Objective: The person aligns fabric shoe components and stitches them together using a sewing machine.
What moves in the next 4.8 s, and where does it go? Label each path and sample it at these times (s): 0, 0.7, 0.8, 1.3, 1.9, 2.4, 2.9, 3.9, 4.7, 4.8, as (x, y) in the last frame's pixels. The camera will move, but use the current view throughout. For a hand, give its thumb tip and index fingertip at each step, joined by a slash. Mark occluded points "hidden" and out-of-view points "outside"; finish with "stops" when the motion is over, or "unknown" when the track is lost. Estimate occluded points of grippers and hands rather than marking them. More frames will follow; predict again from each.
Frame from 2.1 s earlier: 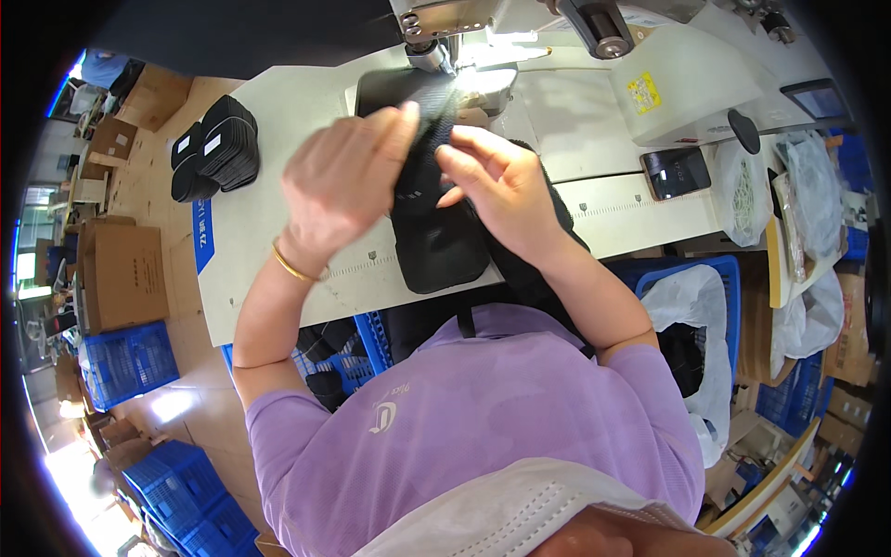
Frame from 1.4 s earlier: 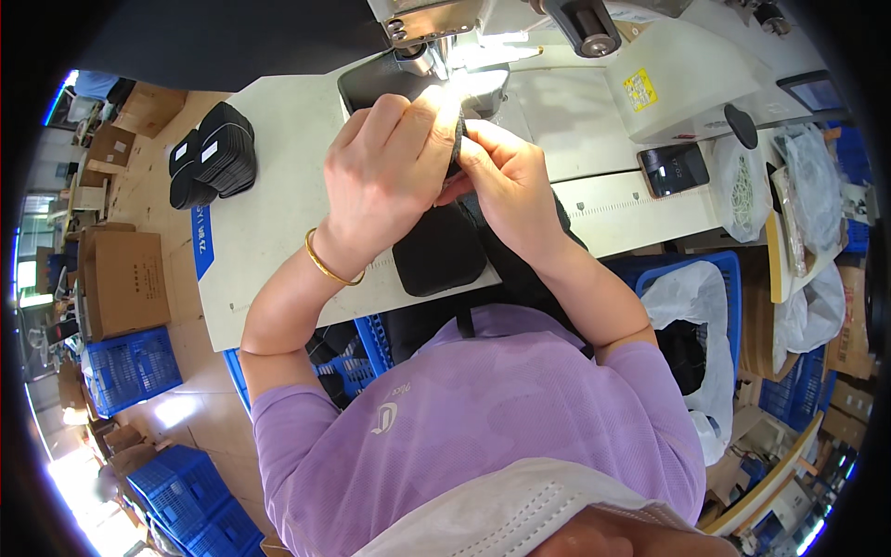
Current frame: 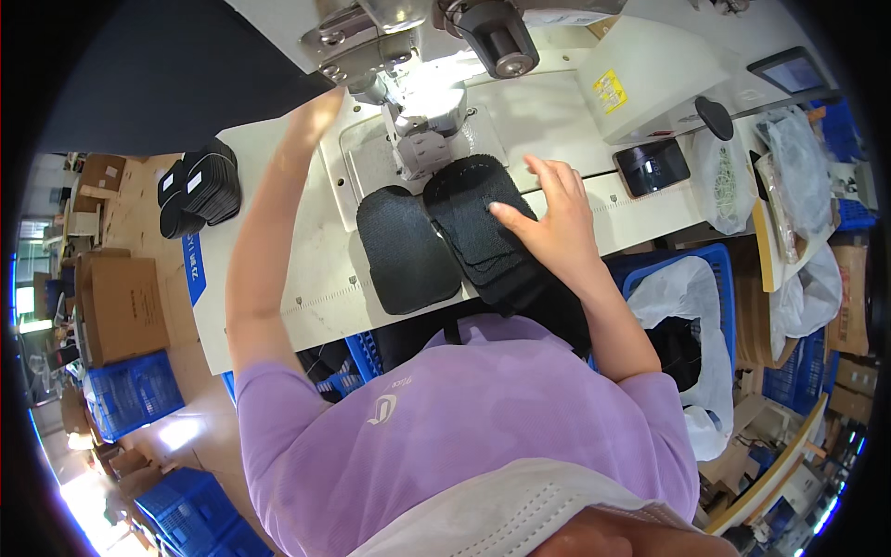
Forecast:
black fabric tongue lining: (406, 251) (386, 220) (401, 229) (360, 207) (375, 131) (383, 123) (357, 104) (327, 99) (352, 143) (359, 141)
black fabric tongue panel with label: (480, 212) (446, 168) (414, 197) (380, 194) hidden hidden hidden hidden hidden hidden
left hand: (342, 86)/(337, 82) (383, 214)/(380, 183) (395, 218)/(390, 185) (351, 196)/(334, 172) (361, 88)/(362, 70) (371, 117)/(364, 80) (381, 164)/(391, 139) (396, 154)/(398, 113) (382, 176)/(405, 135) (388, 189)/(406, 150)
right hand: (499, 206)/(530, 164) (473, 185)/(462, 166) (447, 200)/(433, 184) (449, 237)/(449, 226) (438, 149)/(426, 154) (429, 140)/(423, 156) (421, 140)/(414, 162) (422, 159)/(410, 171) (420, 177)/(401, 185) (427, 184)/(410, 193)

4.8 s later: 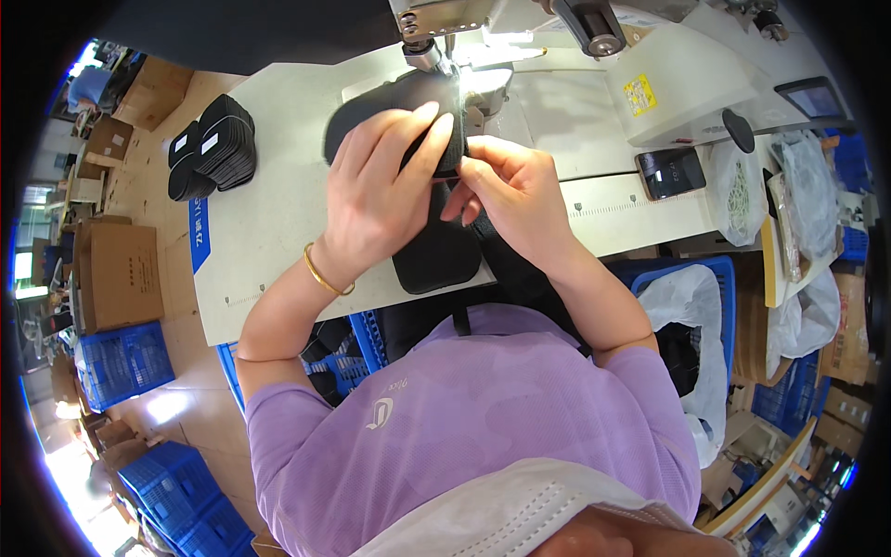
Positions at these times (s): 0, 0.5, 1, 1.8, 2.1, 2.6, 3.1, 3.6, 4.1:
black fabric tongue lining: (397, 111) (406, 123) (377, 90) (396, 70) (386, 101) (414, 118) (396, 80) (409, 106) hidden
black fabric tongue panel with label: (514, 237) (514, 237) (514, 237) (514, 237) (514, 237) (514, 237) (514, 237) (514, 237) (501, 204)
left hand: (417, 166)/(443, 127) (438, 186)/(458, 160) (422, 139)/(439, 116) (426, 115)/(436, 82) (364, 121)/(387, 86) (428, 186)/(454, 131) (432, 147)/(447, 109) (384, 41)/(397, 35) (431, 211)/(403, 171)
right hand: (459, 163)/(439, 172) (471, 165)/(458, 183) (472, 116)/(453, 135) (461, 139)/(443, 154) (450, 148)/(438, 153) (456, 163)/(430, 164) (446, 142)/(421, 147) (499, 211)/(524, 164) (517, 194)/(536, 166)

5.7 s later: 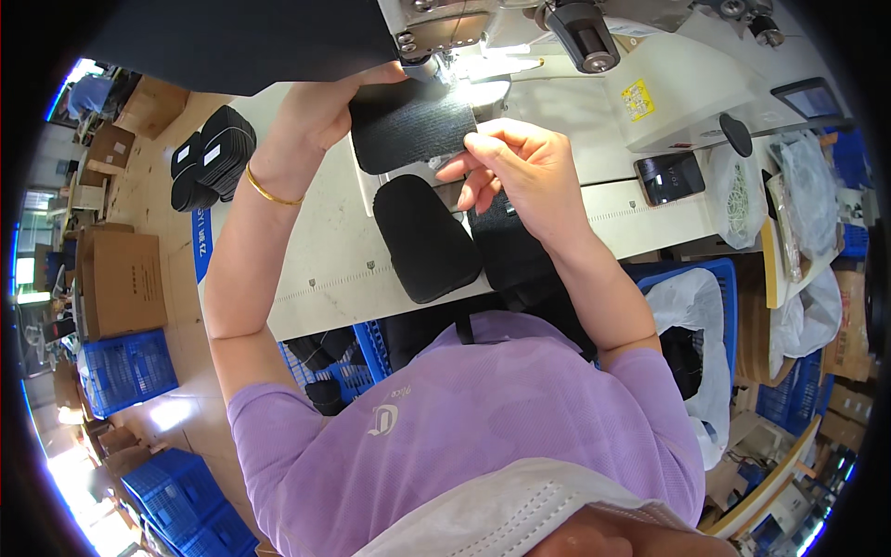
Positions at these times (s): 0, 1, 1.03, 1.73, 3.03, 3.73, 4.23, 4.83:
black fabric tongue lining: (411, 114) (378, 76) (379, 77) (404, 122) (374, 101) (393, 83) (395, 104) (410, 134)
left hand: (388, 68)/(393, 48) (411, 134)/(426, 102) (410, 131)/(427, 99) (416, 152)/(431, 117) (421, 151)/(436, 122) (415, 122)/(432, 93) (395, 132)/(406, 86) (435, 207)/(450, 152)
right hand: (472, 138)/(458, 153) (459, 133)/(442, 147) (459, 136)/(441, 148) (446, 164)/(434, 172) (463, 126)/(450, 144) (462, 149)/(449, 161) (457, 165)/(443, 171) (455, 179)/(432, 172)

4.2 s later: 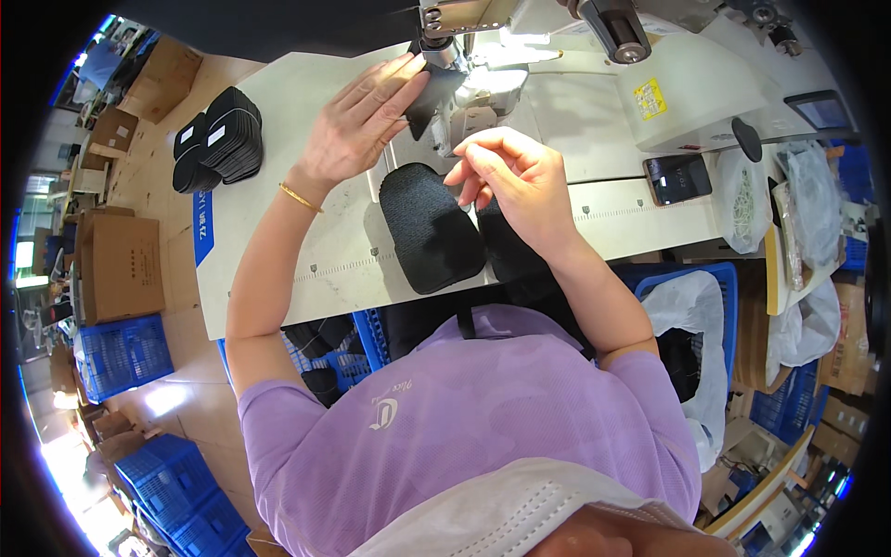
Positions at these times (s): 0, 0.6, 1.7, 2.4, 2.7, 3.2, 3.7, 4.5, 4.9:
black fabric tongue lining: (411, 86) (425, 116) (432, 111) hidden hidden hidden hidden hidden hidden
black fabric tongue lining: (430, 228) (430, 228) (430, 228) (427, 202) (440, 177) (414, 157) (431, 92) (443, 86) (426, 73)
black fabric tongue panel with label: (511, 244) (511, 244) (511, 244) (562, 162) (470, 169) (434, 155) hidden hidden hidden
left hand: (407, 117)/(422, 70) (448, 192)/(467, 136) (383, 43)/(394, 33) (418, 183)/(405, 151) (425, 167)/(417, 137) (399, 143)/(386, 117) (406, 56)/(416, 40) (443, 140)/(452, 120) (429, 141)/(453, 115)
right hand: (471, 151)/(456, 156) (469, 164)/(445, 157) (519, 212)/(554, 166) (580, 170)/(606, 145) (489, 180)/(474, 168) (493, 198)/(494, 185) (492, 121)/(477, 124) (489, 127)/(464, 145) (478, 121)/(466, 143)

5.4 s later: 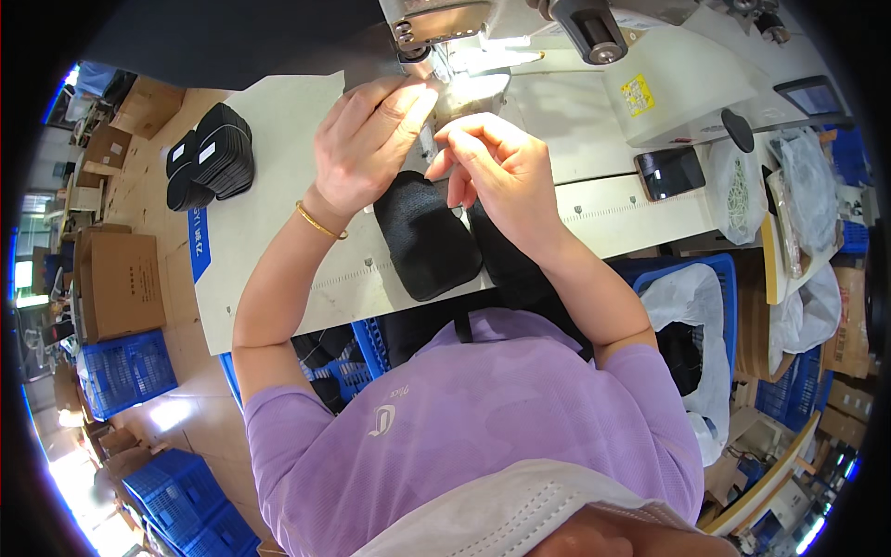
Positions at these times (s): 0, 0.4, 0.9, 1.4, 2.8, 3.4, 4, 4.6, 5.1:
black fabric tongue lining: (379, 67) (395, 85) (393, 120) (398, 135) (388, 82) (389, 83) (408, 131) (396, 95) (414, 121)
left hand: (405, 129)/(423, 96) (414, 115)/(426, 88) (413, 148)/(435, 113) (429, 194)/(443, 175) (421, 113)/(440, 92) (402, 124)/(418, 96) (410, 167)/(429, 128) (426, 140)/(448, 108) (407, 131)/(386, 98)
right hand: (456, 136)/(438, 145) (451, 153)/(438, 159) (443, 161)/(428, 157) (463, 179)/(452, 191) (464, 138)/(448, 151) (461, 156)/(447, 164) (441, 175)/(432, 172) (458, 141)/(436, 143) (497, 155)/(496, 141)

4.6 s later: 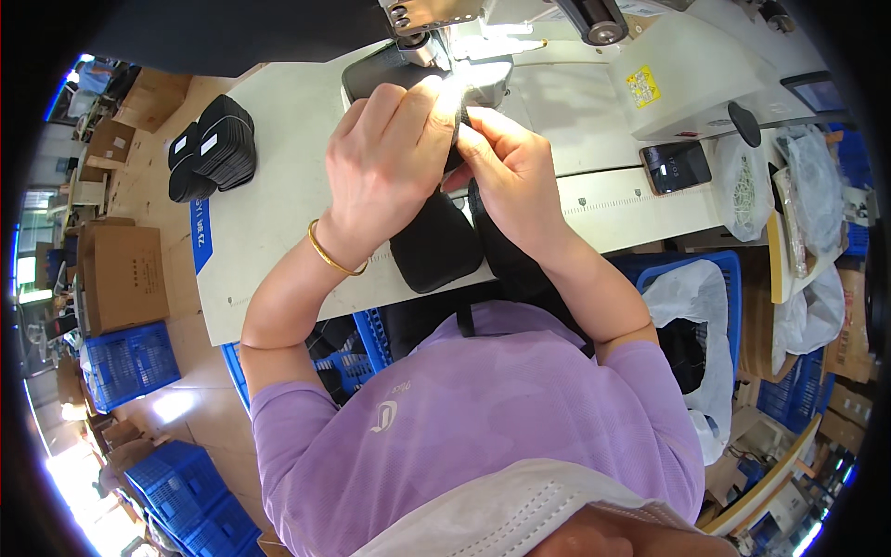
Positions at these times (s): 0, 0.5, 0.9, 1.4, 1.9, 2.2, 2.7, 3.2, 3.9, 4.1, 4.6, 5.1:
black fabric tongue lining: (397, 84) (413, 109) hidden hidden hidden hidden hidden hidden hidden hidden hidden hidden
black fabric tongue lining: (436, 242) (436, 242) (436, 242) (436, 242) (415, 198) (396, 184) (397, 133) (401, 91) (382, 61) (374, 55) (390, 81) (400, 107)
black fabric tongue panel with label: (508, 245) (508, 245) (508, 245) (506, 198) (469, 175) (423, 177) hidden hidden hidden hidden hidden hidden
left hand: (426, 129)/(448, 95) (407, 119)/(385, 85) (391, 35)/(387, 23) (435, 224)/(416, 175) (403, 167)/(401, 139) (377, 156)/(366, 133) (390, 92)/(380, 72) (376, 37)/(386, 15) (401, 124)/(420, 94) (404, 118)/(421, 86) (395, 108)/(413, 81) (417, 157)/(440, 118)
right hand: (459, 129)/(437, 131) (499, 144)/(498, 130) (513, 203)/(545, 166) (525, 199)/(553, 171) (525, 159)/(522, 147) (478, 209)/(477, 197) (476, 171)/(466, 165) (463, 117)/(452, 134) (461, 106)/(450, 132) (458, 116)/(442, 129) (457, 134)/(441, 140) (461, 155)/(443, 163)

